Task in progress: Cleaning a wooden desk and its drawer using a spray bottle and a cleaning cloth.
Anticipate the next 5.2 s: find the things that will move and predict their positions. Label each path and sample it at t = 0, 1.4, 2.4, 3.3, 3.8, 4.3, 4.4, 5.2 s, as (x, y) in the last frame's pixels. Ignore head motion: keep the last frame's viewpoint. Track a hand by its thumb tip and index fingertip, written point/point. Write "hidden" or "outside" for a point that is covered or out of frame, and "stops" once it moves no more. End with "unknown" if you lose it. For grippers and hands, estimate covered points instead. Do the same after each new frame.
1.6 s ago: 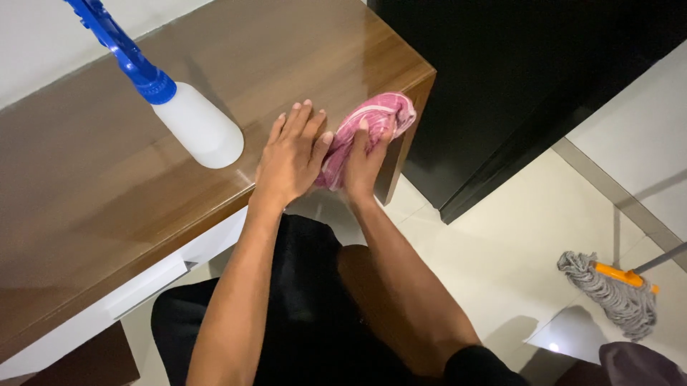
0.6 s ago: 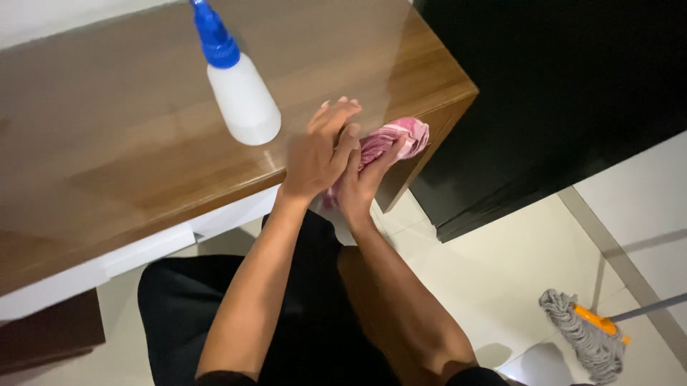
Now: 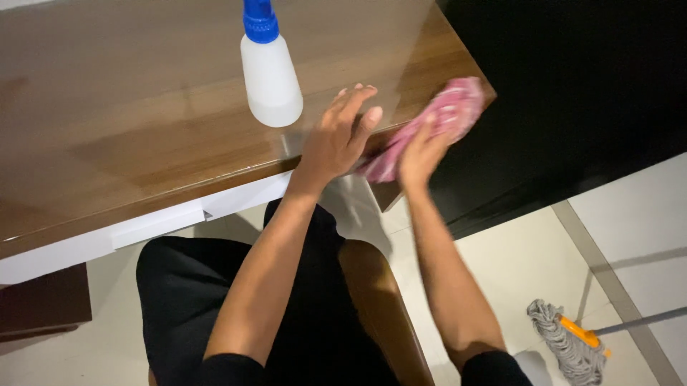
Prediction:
pink striped cleaning cloth: (432, 127) (313, 197) (333, 164) (157, 194) (122, 208) (115, 195) (160, 190) (150, 191)
left hand: (377, 111)/(373, 89) (317, 251)/(306, 214) (353, 183)/(363, 169) (210, 156)/(159, 154) (126, 181)/(95, 169) (192, 178)/(110, 163) (229, 173)/(155, 157) (213, 184)/(155, 159)
right hand: (433, 115)/(463, 105) (358, 169)/(324, 163) (358, 190)/(352, 200) (243, 200)/(235, 169) (243, 196)/(239, 166) (255, 182)/(245, 161) (257, 183)/(246, 153) (255, 189)/(246, 148)

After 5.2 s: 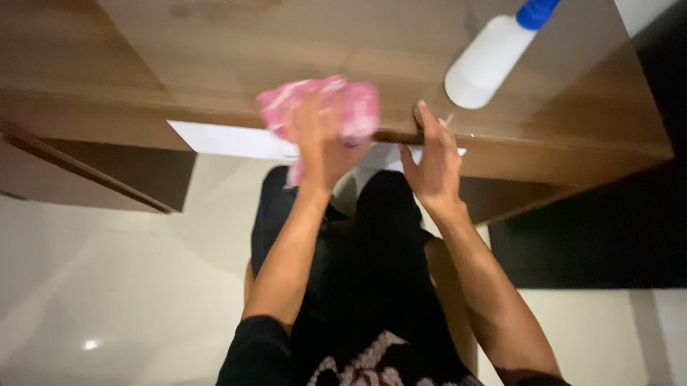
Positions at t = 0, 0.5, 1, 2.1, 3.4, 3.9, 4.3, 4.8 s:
pink striped cleaning cloth: (320, 114) (315, 122) (338, 116) (448, 152) (515, 162) (553, 122) (559, 110) (551, 115)
left hand: (366, 129)/(343, 87) (346, 154)/(335, 104) (374, 133)/(339, 102) (447, 169)/(477, 157) (509, 167)/(564, 156) (530, 128)/(560, 70) (503, 115)/(503, 84) (508, 104)/(499, 85)
right hand: (402, 147)/(421, 106) (398, 162)/(416, 120) (381, 164)/(407, 122) (466, 194)/(489, 181) (540, 201)/(565, 179) (547, 116)/(570, 100) (589, 95)/(613, 80) (542, 104)/(570, 87)

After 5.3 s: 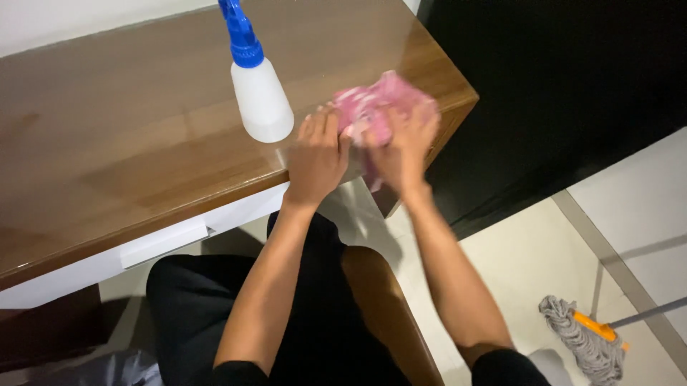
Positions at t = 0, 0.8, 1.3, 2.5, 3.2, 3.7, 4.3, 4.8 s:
pink striped cleaning cloth: (382, 116) (411, 90) (425, 115) (418, 87) (431, 92) (444, 88) (434, 41) (371, 66)
left hand: (348, 127)/(335, 111) (351, 130)/(334, 108) (353, 135)/(340, 109) (351, 133)/(345, 125) (348, 165)/(340, 143) (387, 212)/(386, 173) (400, 238)/(396, 194) (415, 254)/(400, 190)
right hand: (368, 133)/(382, 105) (394, 100)/(415, 79) (442, 105)/(468, 119) (402, 93)/(418, 72) (426, 86)/(442, 63) (425, 74)/(445, 45) (414, 28)/outside (335, 68)/(334, 26)

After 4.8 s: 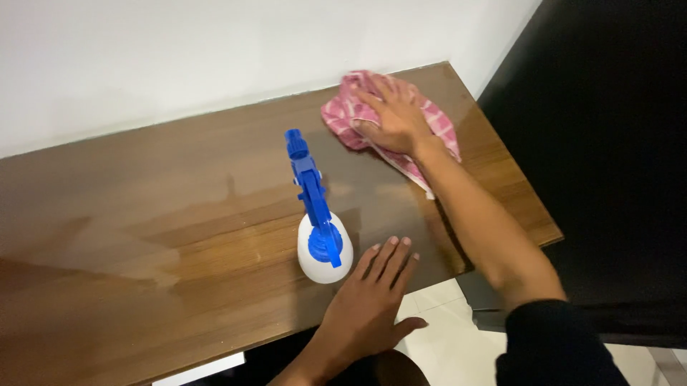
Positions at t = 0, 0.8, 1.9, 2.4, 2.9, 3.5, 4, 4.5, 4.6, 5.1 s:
pink striped cleaning cloth: (389, 123) (398, 190) (471, 158) (437, 178) (370, 220) (372, 186) (371, 153) (393, 167) (387, 186) (378, 173)
left hand: (425, 325)/(413, 256) (367, 234)/(338, 197) (381, 223)/(355, 185) (403, 236)/(370, 189) (424, 254)/(396, 198) (405, 184)/(383, 140) (405, 154)/(389, 106) (427, 170)/(413, 129) (419, 194)/(412, 153) (407, 175)/(396, 131)
right hand: (353, 124)/(355, 85) (381, 199)/(377, 167) (451, 151)/(455, 117) (412, 170)/(435, 137) (450, 184)/(454, 154) (480, 159)/(486, 130) (466, 161)/(481, 132) (457, 155)/(482, 118) (460, 157)/(482, 125) (458, 166)/(477, 138)

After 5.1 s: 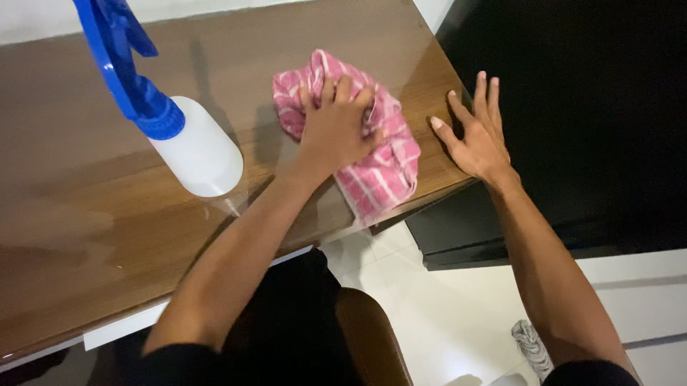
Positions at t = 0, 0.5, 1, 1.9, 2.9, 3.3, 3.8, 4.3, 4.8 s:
pink striped cleaning cloth: (349, 134) (334, 164) (337, 181) (295, 201) (128, 217) (259, 170) (231, 161) (278, 103) (268, 74)
white spray bottle with blue trigger: (180, 133) (180, 133) (180, 133) (180, 133) (174, 122) (405, 54) (430, 54) (431, 44) (429, 48)
left hand: (381, 136)/(368, 86) (369, 173)/(355, 122) (384, 211)/(367, 163) (353, 231)/(327, 169) (168, 179)/(110, 148) (323, 176)/(286, 130) (282, 153)/(250, 100) (310, 89)/(283, 50) (307, 46)/outside
right hand: (434, 125)/(455, 94) (452, 124)/(468, 95) (455, 127)/(460, 112) (446, 121)/(456, 90) (212, 141)/(229, 63) (391, 84)/(430, 35) (411, 92)/(447, 38) (407, 92)/(445, 36) (413, 101)/(438, 43)

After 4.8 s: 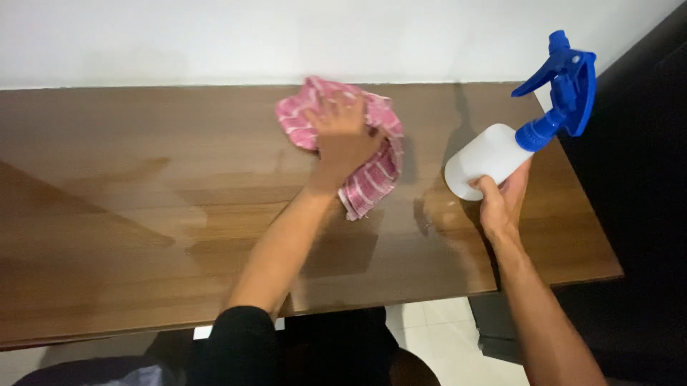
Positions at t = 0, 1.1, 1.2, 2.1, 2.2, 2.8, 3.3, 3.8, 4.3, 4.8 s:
pink striped cleaning cloth: (346, 142) (351, 224) (325, 229) (312, 237) (306, 205) (359, 254) (313, 216) (221, 251) (377, 260) (308, 278)
left hand: (385, 122)/(357, 83) (390, 231)/(384, 178) (365, 227)/(354, 176) (348, 237)/(341, 180) (352, 204)/(333, 150) (397, 277)/(393, 222) (366, 215)/(326, 169) (272, 246)/(237, 205) (411, 287)/(417, 257) (341, 297)/(345, 272)
right hand: (478, 186)/(511, 138) (480, 169)/(524, 127) (480, 168)/(527, 130) (478, 166)/(540, 135) (475, 164)/(535, 133) (462, 178)/(533, 144) (426, 223)/(446, 187) stops

